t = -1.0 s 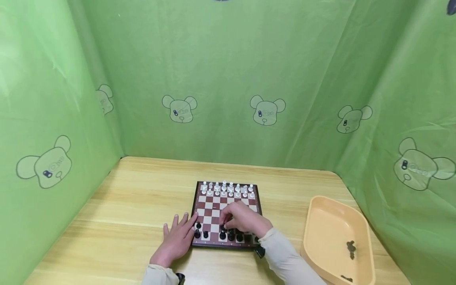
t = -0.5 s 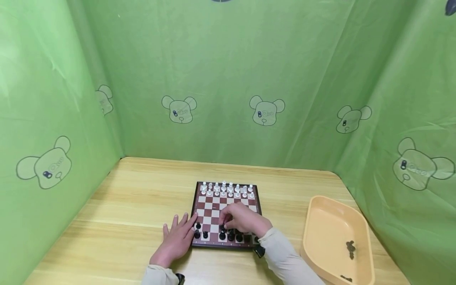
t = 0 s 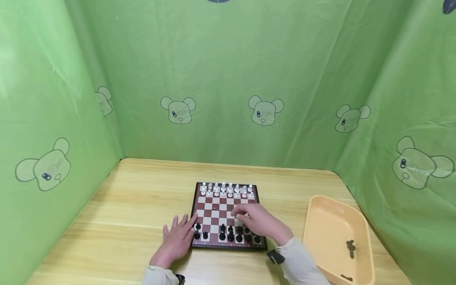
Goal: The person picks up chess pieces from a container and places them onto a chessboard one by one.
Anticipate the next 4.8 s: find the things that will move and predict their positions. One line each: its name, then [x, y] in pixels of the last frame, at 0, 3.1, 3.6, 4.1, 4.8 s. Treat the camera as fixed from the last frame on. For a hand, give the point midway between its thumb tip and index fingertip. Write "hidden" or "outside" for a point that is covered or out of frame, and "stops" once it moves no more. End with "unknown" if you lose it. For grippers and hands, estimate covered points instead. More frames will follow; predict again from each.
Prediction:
black chess bishop: [351, 252] hidden [344, 229] [327, 214] [317, 201]
right hand: [246, 215] [351, 236] [345, 216] [332, 212] [323, 202]

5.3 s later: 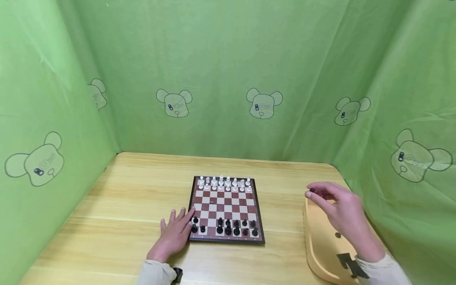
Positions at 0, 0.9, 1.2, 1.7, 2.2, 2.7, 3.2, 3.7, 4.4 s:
black chess bishop: [312, 191] [283, 191] [263, 193] [240, 196] [219, 204] [213, 211] [211, 218] [211, 225] [211, 227]
right hand: [319, 191] [293, 190] [273, 192] [249, 196] [228, 203] [221, 210] [219, 217] [219, 223] [219, 227]

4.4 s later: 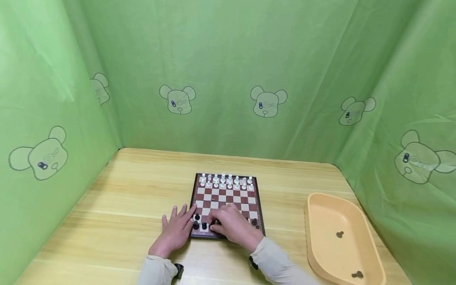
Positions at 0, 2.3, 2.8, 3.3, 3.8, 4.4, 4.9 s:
black chess pawn: [340, 234] hidden hidden [310, 202] [298, 189] [260, 183] [237, 186]

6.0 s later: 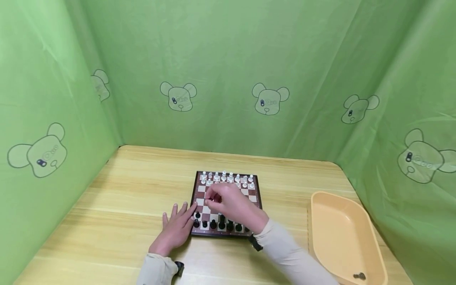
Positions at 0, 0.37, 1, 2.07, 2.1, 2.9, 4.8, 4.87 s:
black chess pawn: [207, 202] [205, 206] [204, 214] stops
right hand: [218, 201] [216, 204] [213, 212] [214, 216] [214, 216] [220, 212] [357, 257] [357, 257]

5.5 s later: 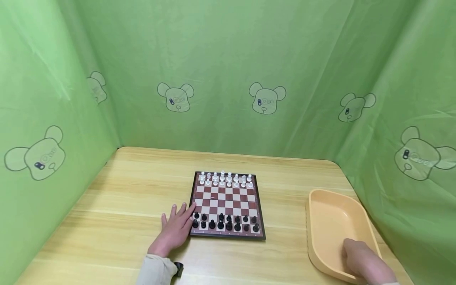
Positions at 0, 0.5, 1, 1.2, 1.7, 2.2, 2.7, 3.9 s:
black chess pawn: hidden [343, 245] [342, 226] [341, 216] [332, 198] [297, 184] [264, 177] [216, 193]

